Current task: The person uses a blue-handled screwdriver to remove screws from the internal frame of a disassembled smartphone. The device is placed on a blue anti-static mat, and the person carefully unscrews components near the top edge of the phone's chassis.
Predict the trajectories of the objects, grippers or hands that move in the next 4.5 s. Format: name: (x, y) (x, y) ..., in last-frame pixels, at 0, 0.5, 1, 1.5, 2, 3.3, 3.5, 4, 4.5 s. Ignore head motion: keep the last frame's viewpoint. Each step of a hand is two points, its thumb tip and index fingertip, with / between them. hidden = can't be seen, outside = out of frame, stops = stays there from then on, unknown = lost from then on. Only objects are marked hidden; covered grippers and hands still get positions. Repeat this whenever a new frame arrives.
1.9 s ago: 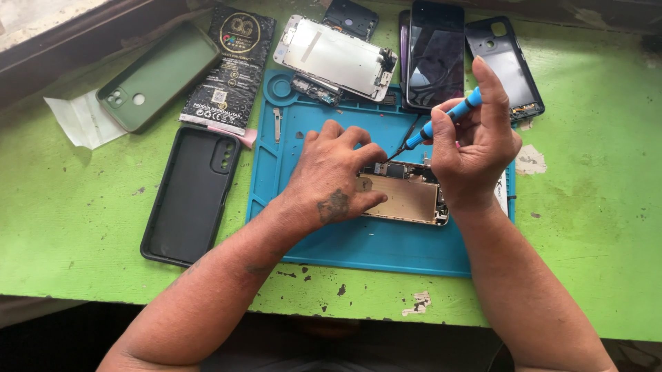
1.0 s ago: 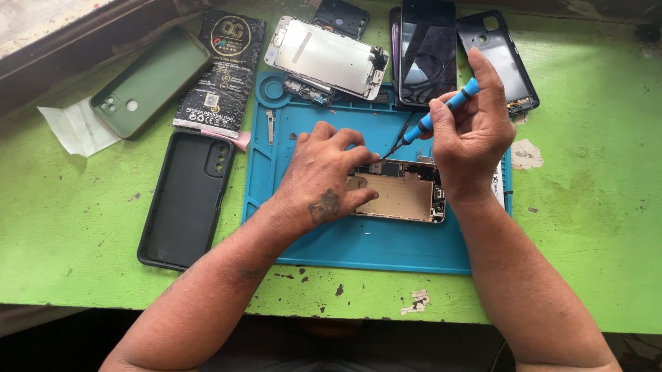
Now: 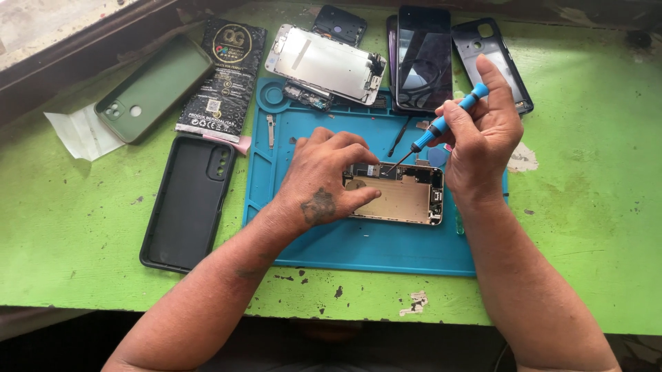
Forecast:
left hand: (376, 193)/(374, 168) (384, 188)/(381, 173) (380, 180)/(383, 174) (380, 180)/(380, 178) (377, 177)/(373, 174) (374, 168)/(366, 168) (373, 170)/(366, 167) (376, 194)/(374, 176) (377, 208)/(375, 174)
right hand: (449, 105)/(479, 59) (449, 106)/(482, 59) (450, 107)/(486, 58) (452, 107)/(490, 58) (454, 108)/(491, 59) (456, 109)/(495, 61) stops

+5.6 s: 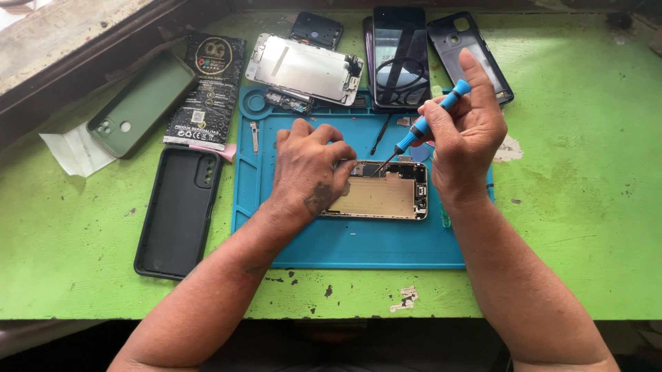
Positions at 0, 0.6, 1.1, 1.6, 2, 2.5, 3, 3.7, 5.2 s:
blue-handled screwdriver: (423, 124) (414, 130) (417, 126) (418, 124) (407, 126) (416, 123) (427, 122) (426, 124) (431, 120)
left hand: (356, 164)/(352, 160) (355, 154)/(351, 153) (367, 173)/(358, 156) (346, 165)/(341, 166) (346, 165)/(342, 166) (352, 175)/(344, 175) (367, 189)/(348, 176) (367, 171)/(362, 170) (348, 148)/(358, 143)
right hand: (428, 105)/(462, 53) (419, 110)/(452, 59) (424, 110)/(460, 62) (426, 108)/(466, 60) (413, 112)/(447, 64) (425, 106)/(464, 60) (436, 104)/(474, 55) (437, 105)/(474, 58) (442, 103)/(479, 54)

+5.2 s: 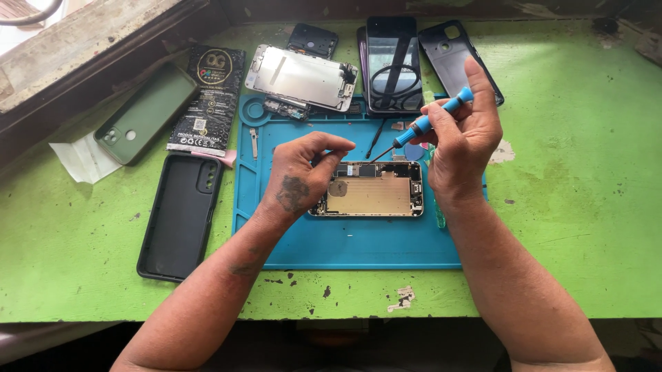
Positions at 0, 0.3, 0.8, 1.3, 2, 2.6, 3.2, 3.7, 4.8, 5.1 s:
blue-handled screwdriver: (423, 124) (424, 123) (425, 123) (425, 123) (425, 124) (424, 125) (421, 128) (406, 133) (412, 129) (412, 129)
left hand: (344, 152)/(353, 147) (344, 155)/(349, 152) (346, 159)/(350, 153) (349, 163)/(351, 159) (353, 166)/(352, 163) (355, 168)/(354, 163) (346, 166)/(348, 160) (347, 164)/(348, 160) (353, 162)/(351, 160) (353, 162)/(351, 160)
right hand: (432, 108)/(467, 61) (434, 108)/(470, 60) (434, 108)/(470, 60) (433, 108)/(472, 58) (433, 106)/(472, 59) (433, 107)/(472, 60) (428, 111)/(466, 63) (412, 116)/(446, 69) (419, 112)/(459, 65) (419, 112)/(458, 65)

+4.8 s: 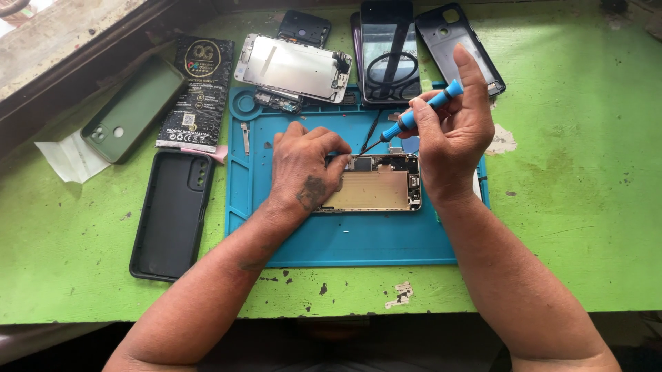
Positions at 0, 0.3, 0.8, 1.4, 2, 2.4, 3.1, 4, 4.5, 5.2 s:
blue-handled screwdriver: (409, 120) (409, 120) (408, 121) (409, 120) (409, 120) (409, 120) (401, 124) stops
left hand: (349, 155)/(346, 153) (348, 156)/(346, 154) (350, 170)/(349, 157) (348, 171)/(345, 161) (348, 171)/(347, 162) (348, 171)/(348, 161) (348, 172)/(347, 160) (349, 171)/(349, 159) (349, 171)/(344, 157) (347, 159)/(345, 158)
right hand: (416, 101)/(458, 51) (416, 101)/(457, 50) (414, 102)/(454, 51) (416, 102)/(456, 50) (414, 103)/(456, 51) (414, 104)/(456, 49) (406, 108)/(440, 58) (401, 110)/(430, 62) (403, 110)/(436, 62) (404, 111)/(441, 64)

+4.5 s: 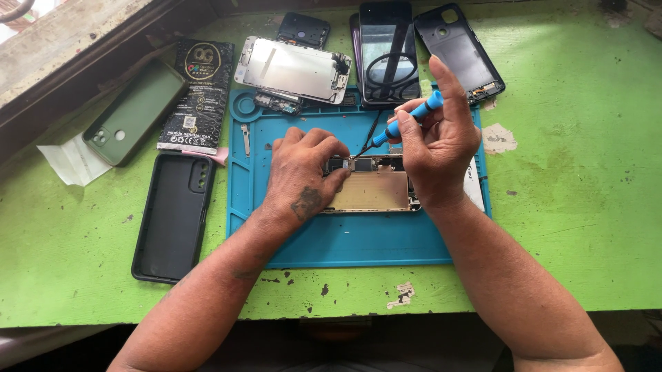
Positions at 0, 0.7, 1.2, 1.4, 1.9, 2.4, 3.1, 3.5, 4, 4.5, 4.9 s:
blue-handled screwdriver: (398, 125) (400, 126) (399, 125) (400, 126) (404, 124) (407, 123) (410, 120) (414, 117) (419, 116) stops
left hand: (349, 172)/(344, 158) (347, 160)/(345, 159) (346, 160)/(347, 158) (346, 160)/(350, 155) (352, 163)/(348, 156) (346, 159)/(343, 161) (339, 153)/(337, 159) (340, 154)/(339, 158) (348, 159)/(351, 153) stops
right hand: (402, 110)/(434, 62) (403, 112)/(440, 64) (403, 110)/(438, 63) (404, 112)/(439, 62) (409, 110)/(448, 60) (413, 107)/(456, 56) (416, 104)/(457, 54) (423, 99)/(466, 50) (427, 98)/(472, 49) stops

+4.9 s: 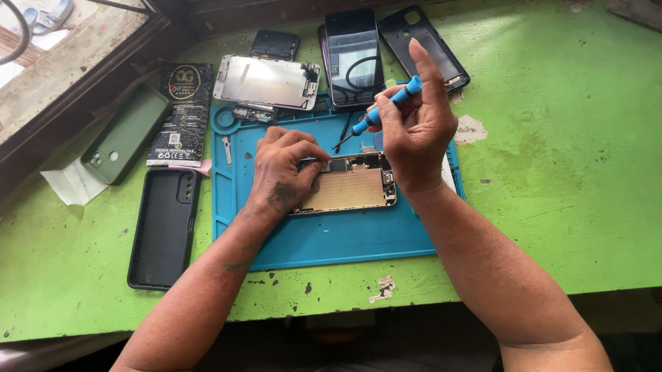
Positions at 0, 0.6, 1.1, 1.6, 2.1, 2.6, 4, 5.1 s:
blue-handled screwdriver: (376, 115) (375, 116) (374, 116) (373, 117) (373, 118) (362, 126) stops
left hand: (323, 163)/(325, 159) (324, 164)/(327, 159) (326, 164)/(325, 159) (322, 163)/(324, 159) (320, 170)/(323, 166) (320, 170)/(315, 160) (323, 169)/(312, 164) (321, 161)/(321, 160)
right hand: (382, 97)/(414, 45) (379, 99)/(411, 48) (379, 99)/(409, 48) (378, 99)/(409, 49) (377, 102)/(406, 50) (368, 110)/(392, 59) (358, 114)/(381, 66) (359, 114)/(380, 67)

